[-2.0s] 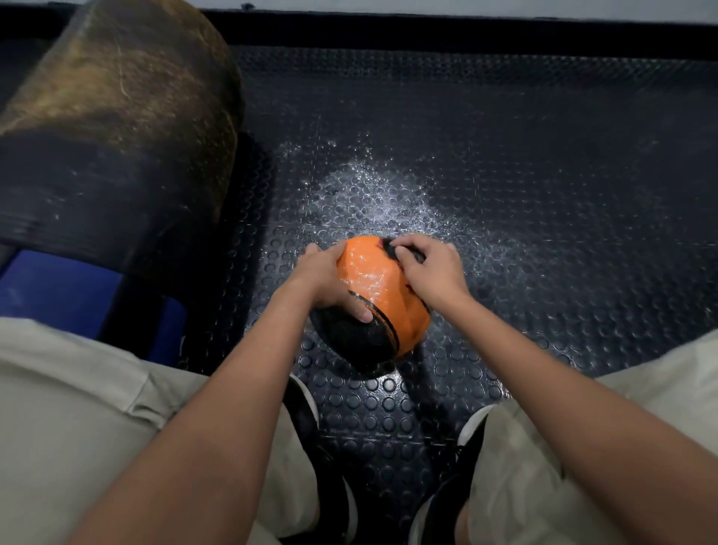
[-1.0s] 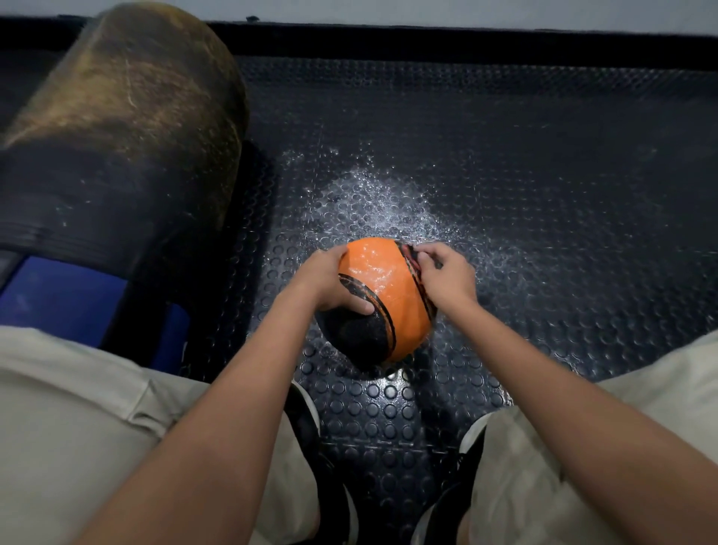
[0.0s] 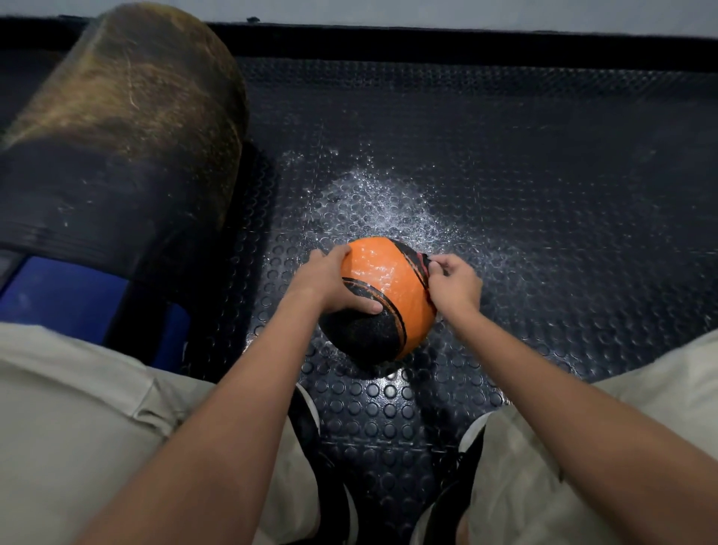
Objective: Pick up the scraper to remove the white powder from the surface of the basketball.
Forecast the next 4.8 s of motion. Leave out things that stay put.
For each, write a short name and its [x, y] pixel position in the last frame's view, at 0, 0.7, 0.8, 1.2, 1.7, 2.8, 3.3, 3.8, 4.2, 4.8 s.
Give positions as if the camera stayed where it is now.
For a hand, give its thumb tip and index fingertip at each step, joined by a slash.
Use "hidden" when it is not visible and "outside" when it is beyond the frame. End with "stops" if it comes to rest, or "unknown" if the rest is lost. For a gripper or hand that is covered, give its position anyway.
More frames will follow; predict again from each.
small black scraper: [432, 266] [406, 256] [428, 260] [417, 256] [428, 261] [414, 258] [430, 265] [419, 260] [427, 272] [391, 267]
left hand: [382, 311]/[348, 245] [387, 303]/[350, 244] [390, 304]/[352, 244] [388, 302]/[348, 243] [388, 305]/[346, 244] [371, 314]/[348, 242] [384, 319]/[356, 244] [398, 316]/[349, 250] [389, 333]/[357, 256] [366, 350]/[353, 258]
right hand: [436, 262]/[427, 256] [407, 256]/[399, 248] [432, 259]/[424, 251] [418, 252]/[410, 246] [430, 260]/[421, 252] [412, 254]/[403, 248] [432, 263]/[422, 257] [418, 255]/[407, 251] [431, 266]/[420, 262] [392, 264]/[383, 258]

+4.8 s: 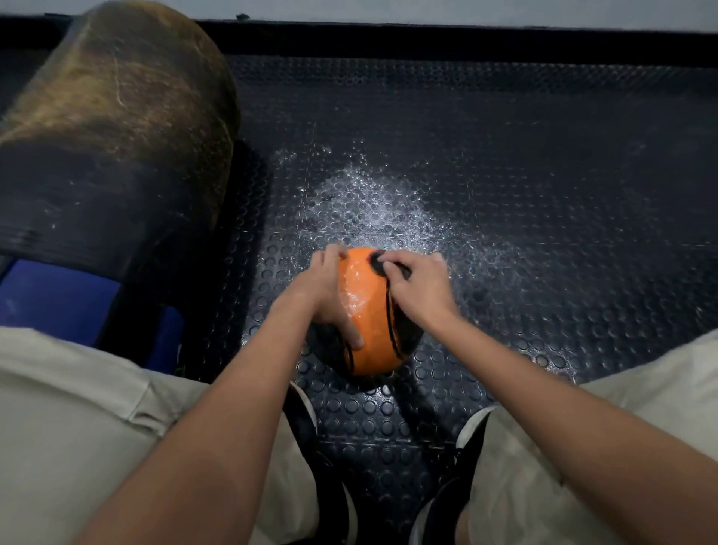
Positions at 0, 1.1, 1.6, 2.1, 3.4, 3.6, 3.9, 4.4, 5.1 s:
orange and black basketball: [366, 311] [369, 307] [372, 302] stops
small black scraper: [386, 265] [418, 264] [421, 259] [427, 269] [398, 254] [417, 257] [411, 254] [422, 260] [386, 257]
left hand: [362, 349]/[348, 257] [383, 329]/[355, 247] [384, 305]/[341, 244] [382, 294]/[332, 246] [386, 293]/[337, 243] [390, 297]/[344, 241] [383, 304]/[347, 241] [373, 316]/[371, 241] [391, 296]/[343, 240]
right hand: [386, 262]/[378, 256] [420, 260]/[409, 253] [425, 256]/[416, 247] [432, 270]/[426, 257] [402, 252]/[392, 243] [419, 253]/[410, 242] [413, 250]/[402, 240] [423, 257]/[414, 247] [390, 255]/[378, 245]

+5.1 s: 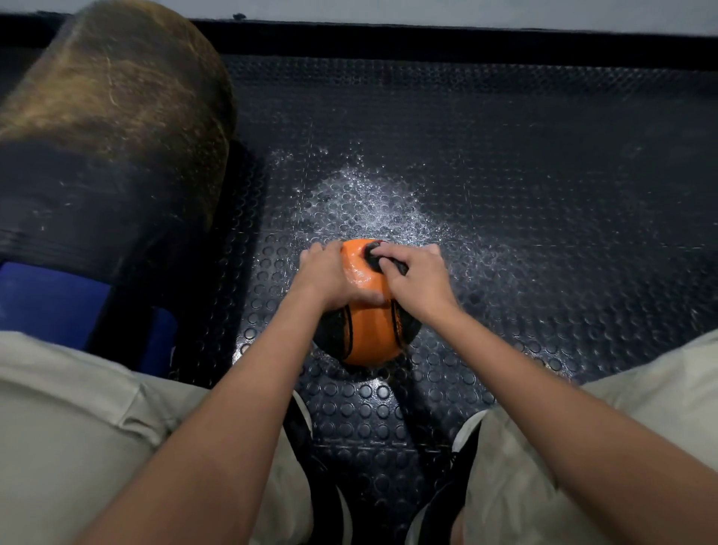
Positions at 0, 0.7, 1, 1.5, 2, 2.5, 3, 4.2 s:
small black scraper: [381, 260] [414, 266] [387, 259] [405, 260] [400, 259] [400, 261] [414, 266] [385, 262]
left hand: [387, 299]/[339, 243] [373, 309]/[350, 243] [385, 284]/[344, 241] [389, 295]/[318, 256] [387, 309]/[329, 256] [372, 311]/[316, 264] [363, 305]/[321, 258] [378, 305]/[323, 259]
right hand: [386, 258]/[373, 248] [410, 258]/[402, 248] [388, 261]/[378, 250] [407, 256]/[398, 246] [403, 254]/[393, 245] [401, 258]/[394, 248] [415, 264]/[409, 253] [385, 258]/[377, 249]

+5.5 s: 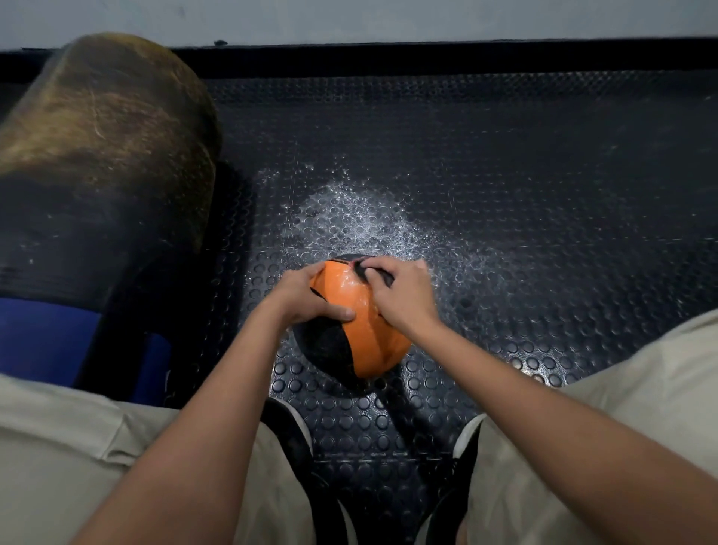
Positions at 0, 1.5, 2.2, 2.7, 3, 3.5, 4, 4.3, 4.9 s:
orange and black basketball: [353, 318] [368, 318] [361, 318] [360, 318] [359, 317] [361, 318] [369, 322] stops
small black scraper: [370, 272] [392, 268] [364, 278] [377, 276] [366, 277] [359, 278] [365, 276] [368, 278] [386, 269]
left hand: [354, 317]/[325, 261] [376, 317]/[336, 262] [374, 315]/[328, 267] [363, 319]/[322, 267] [363, 312]/[323, 265] [374, 317]/[334, 275] [376, 329]/[344, 272] [373, 332]/[338, 272] [379, 325]/[345, 265]
right hand: [369, 270]/[363, 261] [387, 265]/[380, 257] [367, 279]/[358, 268] [378, 276]/[370, 262] [368, 278]/[360, 268] [360, 279]/[351, 268] [364, 276]/[354, 267] [368, 275]/[358, 268] [384, 266]/[376, 258]

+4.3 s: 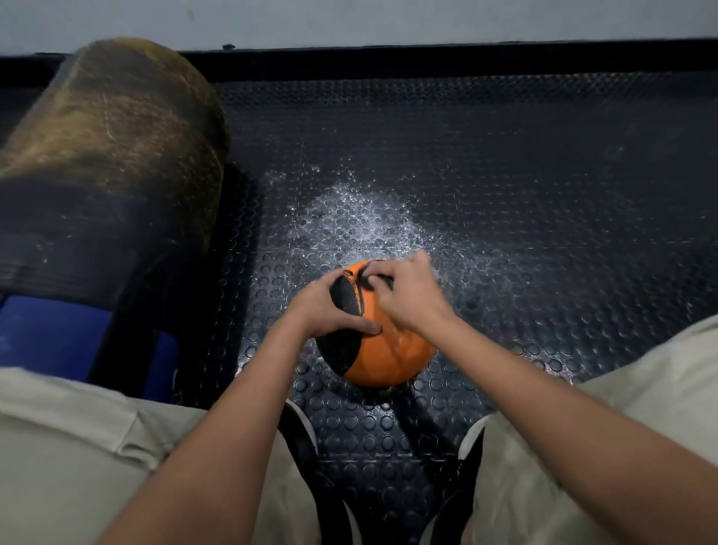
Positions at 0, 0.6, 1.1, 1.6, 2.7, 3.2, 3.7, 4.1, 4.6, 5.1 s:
orange and black basketball: [376, 323] [379, 322] [379, 318] [380, 315] [376, 319] [374, 313] [372, 313] [365, 311] stops
small black scraper: [374, 279] [391, 270] [419, 270] [421, 268] [372, 275] [373, 272] [378, 271] [376, 273] [365, 273] [378, 269]
left hand: [379, 332]/[344, 272] [385, 325]/[351, 266] [387, 311]/[343, 266] [387, 301]/[333, 276] [385, 320]/[348, 266] [385, 302]/[335, 271] [372, 336]/[346, 260] [367, 332]/[332, 262] [373, 329]/[329, 265] [367, 330]/[322, 267]
right hand: [374, 276]/[364, 269] [390, 267]/[381, 259] [419, 263]/[411, 257] [421, 263]/[415, 256] [372, 270]/[362, 263] [376, 268]/[364, 262] [380, 269]/[368, 263] [375, 274]/[365, 267] [367, 283]/[358, 270] [382, 273]/[374, 262]

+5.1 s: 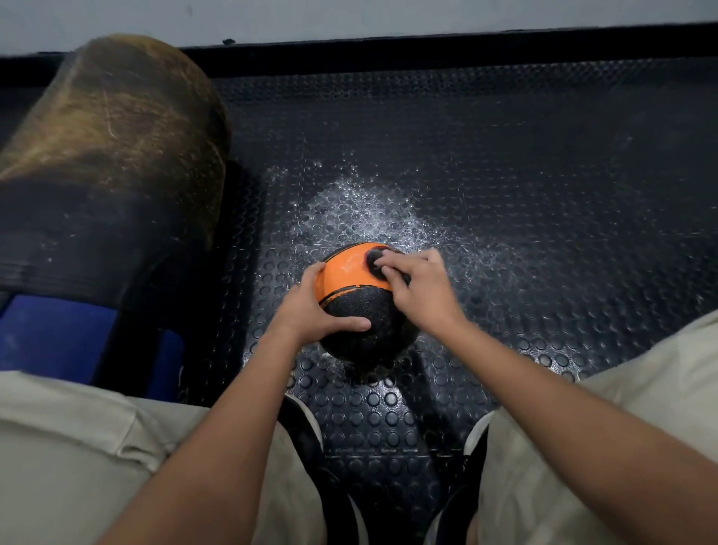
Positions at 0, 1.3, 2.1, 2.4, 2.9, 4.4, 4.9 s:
orange and black basketball: [367, 303] [374, 305] [377, 307] [382, 306] [380, 307] [365, 311] [364, 304]
small black scraper: [381, 265] [375, 270] [377, 272] [411, 257] [420, 263] [392, 272] [388, 268]
left hand: [371, 326]/[325, 263] [388, 332]/[352, 256] [393, 336]/[351, 256] [397, 335]/[353, 255] [391, 339]/[348, 257] [362, 350]/[328, 263] [376, 331]/[318, 274]
right hand: [385, 269]/[377, 258] [379, 274]/[370, 263] [380, 276]/[373, 265] [413, 253]/[405, 247] [422, 258]/[416, 252] [392, 269]/[388, 259] [387, 267]/[382, 258]

